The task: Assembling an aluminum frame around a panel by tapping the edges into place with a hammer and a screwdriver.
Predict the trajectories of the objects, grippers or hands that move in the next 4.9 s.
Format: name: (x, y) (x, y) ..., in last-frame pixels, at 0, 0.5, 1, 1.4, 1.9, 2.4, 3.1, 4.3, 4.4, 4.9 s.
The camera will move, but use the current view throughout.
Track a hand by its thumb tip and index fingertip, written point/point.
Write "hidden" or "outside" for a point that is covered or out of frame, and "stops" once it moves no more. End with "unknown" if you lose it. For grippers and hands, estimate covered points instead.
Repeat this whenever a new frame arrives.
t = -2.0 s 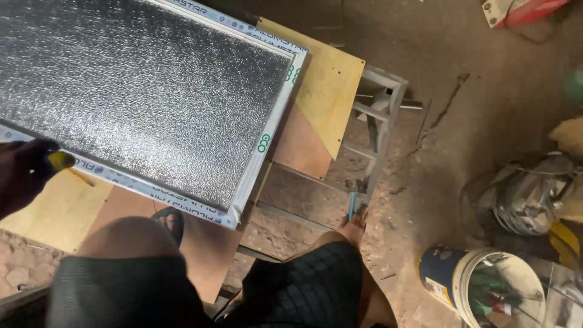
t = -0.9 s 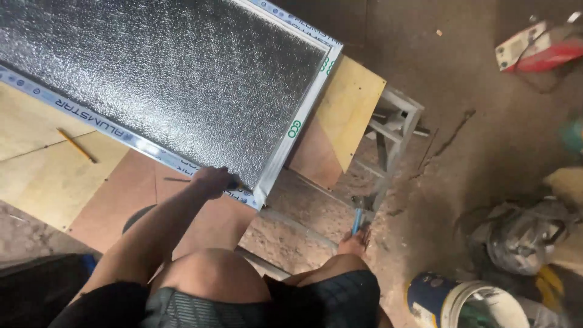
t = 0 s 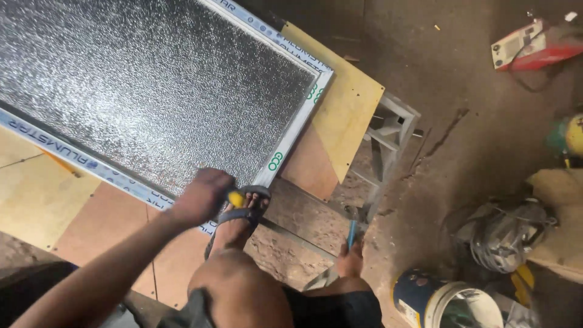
yellow and black screwdriver: (226, 192) (299, 177) (299, 150) (303, 150) (301, 145) (301, 148) (299, 153) (293, 152) (296, 154) (294, 156)
claw hammer with blue handle: (352, 235) (382, 207) (358, 184) (347, 181) (346, 174) (342, 179) (354, 178) (341, 176) (354, 180) (358, 186)
left hand: (228, 191)/(233, 188) (304, 184)/(308, 175) (311, 149)/(307, 146) (309, 153)/(307, 149) (308, 148)/(307, 145) (308, 151)/(307, 147) (305, 155)/(305, 150) (300, 156)/(299, 151) stops
right hand: (345, 239)/(359, 232) (374, 221)/(377, 224) (349, 190)/(343, 195) (342, 186)/(333, 191) (343, 183)/(335, 191) (340, 193)/(340, 194) (349, 180)/(337, 194) (338, 186)/(333, 198) (350, 187)/(341, 199) (354, 189)/(343, 202)

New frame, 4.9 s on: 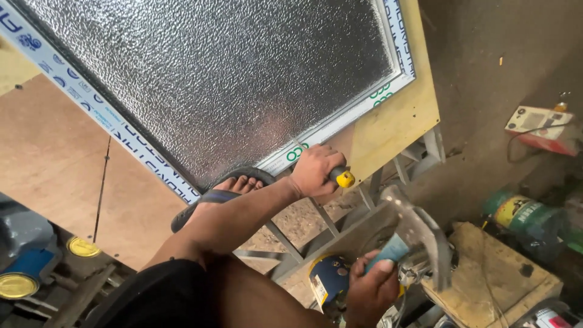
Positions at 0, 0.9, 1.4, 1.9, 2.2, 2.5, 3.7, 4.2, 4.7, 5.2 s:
yellow and black screwdriver: (332, 169) (330, 171) (329, 176) (325, 175) (323, 173) (321, 179) (314, 181) (313, 184) (310, 189) (318, 186)
claw hammer with blue handle: (390, 254) (382, 248) (382, 256) (386, 263) (366, 239) (382, 270) (361, 247) (358, 245) (368, 274) (357, 250)
left hand: (337, 175)/(340, 171) (336, 177)/(339, 172) (334, 180)/(337, 175) (332, 184)/(335, 176) (329, 182)/(331, 175) (329, 187)/(331, 179) (322, 192)/(325, 182) (322, 194)/(323, 184) (318, 198)/(321, 189) (330, 190)/(330, 184)
right hand: (387, 259)/(363, 257) (377, 256)/(357, 254) (379, 263)/(356, 261) (383, 270)/(355, 268) (359, 255)/(351, 255) (376, 275)/(359, 276) (361, 257)/(343, 259) (356, 257)/(340, 261) (367, 273)/(366, 285) (355, 260)/(340, 262)

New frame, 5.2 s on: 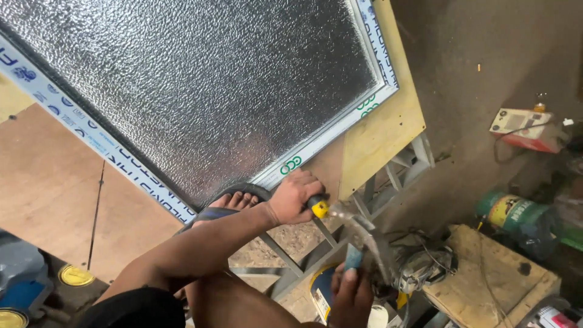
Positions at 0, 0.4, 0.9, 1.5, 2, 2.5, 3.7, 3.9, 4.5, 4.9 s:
yellow and black screwdriver: (311, 197) (339, 166) (341, 166) (347, 164) (344, 159) (342, 160) (349, 162) (346, 159) (342, 160) (350, 159)
claw hammer with blue handle: (353, 258) (394, 246) (381, 236) (408, 245) (385, 225) (377, 221) (401, 241) (380, 215) (377, 218) (410, 246)
left hand: (323, 200)/(323, 194) (345, 173)/(350, 170) (342, 172)/(348, 168) (352, 171)/(355, 168) (350, 168)/(354, 162) (346, 168)/(350, 164) (358, 167)/(359, 166) (353, 167)/(357, 164) (349, 168)/(352, 167) (356, 166)/(360, 162)
right hand: (352, 268)/(338, 271) (391, 255)/(369, 253) (379, 248)/(360, 247) (407, 252)/(378, 253) (382, 235)/(362, 239) (373, 233)/(355, 235) (397, 245)/(373, 243) (374, 230)/(360, 232) (372, 231)/(354, 236) (400, 247)/(377, 247)

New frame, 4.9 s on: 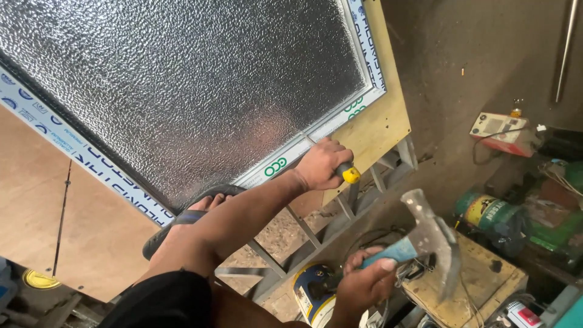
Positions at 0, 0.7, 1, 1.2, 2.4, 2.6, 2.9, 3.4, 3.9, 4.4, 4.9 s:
yellow and black screwdriver: (337, 164) (340, 161) (339, 158) (345, 168) (381, 73) (401, 88) (408, 95) (402, 103) (401, 110) stops
claw hammer with blue handle: (394, 254) (373, 224) (396, 237) (402, 238) (325, 178) (325, 178) (336, 182) (457, 180) (468, 173) (442, 164) (479, 180)
left hand: (342, 171)/(347, 167) (343, 168)/(348, 164) (341, 166)/(347, 162) (351, 171)/(355, 169) (385, 93)/(391, 76) (396, 99)/(411, 90) (399, 107)/(415, 102) (394, 115)/(408, 106) (393, 120)/(407, 114) (387, 116)/(397, 114) (386, 119)/(397, 115)
right hand: (384, 256)/(361, 254) (364, 239)/(359, 239) (392, 247)/(367, 245) (395, 245)/(372, 242) (318, 180)/(327, 178) (319, 182)/(328, 179) (333, 184)/(337, 184) (456, 185)/(437, 174) (466, 179)/(450, 167) (443, 174)/(430, 169) (477, 187)/(456, 177)

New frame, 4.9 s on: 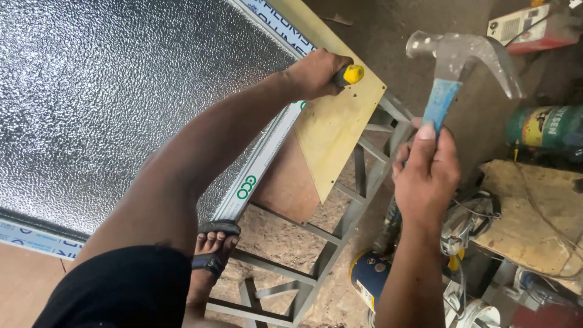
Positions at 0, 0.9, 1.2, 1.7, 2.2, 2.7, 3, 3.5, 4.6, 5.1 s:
yellow and black screwdriver: (339, 77) (337, 75) (337, 84) (336, 81) (334, 78) (332, 81) (339, 76) (330, 89) (346, 87) (343, 85)
claw hammer with blue handle: (432, 120) (408, 121) (437, 125) (452, 127) (393, 122) (382, 119) (412, 123) (425, 133) (407, 133) (399, 129)
left hand: (333, 90)/(340, 82) (331, 89)/(337, 80) (330, 93)/(338, 84) (330, 90)/(338, 83) (329, 87)/(336, 81) (328, 90)/(336, 83) (337, 87)/(342, 75) (334, 96)/(342, 82) (354, 93)/(352, 84) (353, 92)/(348, 82)
right hand: (428, 130)/(408, 127) (398, 139)/(383, 134) (431, 137)/(409, 133) (445, 141)/(422, 134) (389, 135)/(376, 132) (381, 132)/(370, 143) (407, 136)/(388, 132) (420, 149)/(400, 142) (404, 139)/(388, 139) (396, 139)/(383, 141)

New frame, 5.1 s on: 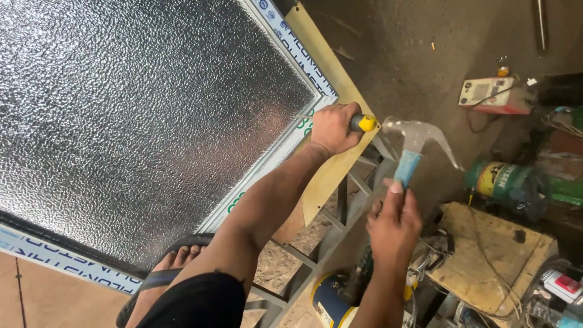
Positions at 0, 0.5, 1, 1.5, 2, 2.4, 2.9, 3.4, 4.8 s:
yellow and black screwdriver: (351, 122) (348, 127) (349, 129) (343, 135) (341, 135) (338, 137) (336, 138) (332, 143) (329, 148)
claw hammer with blue handle: (402, 178) (389, 180) (414, 193) (431, 213) (419, 207) (390, 195) (380, 195) (376, 200) (398, 230)
left hand: (359, 130)/(356, 120) (356, 133)/(355, 125) (357, 135)/(355, 127) (351, 140)/(350, 133) (349, 142)/(349, 133) (345, 142)/(346, 133) (343, 145)/(343, 136) (341, 148)/(341, 140) (338, 154)/(339, 147)
right hand: (399, 187)/(385, 184) (386, 192)/(375, 191) (400, 201)/(388, 196) (421, 218)/(403, 209) (408, 216)/(392, 208) (382, 211)/(372, 201) (371, 211)/(361, 205) (368, 215)/(357, 208) (380, 238)/(369, 229)

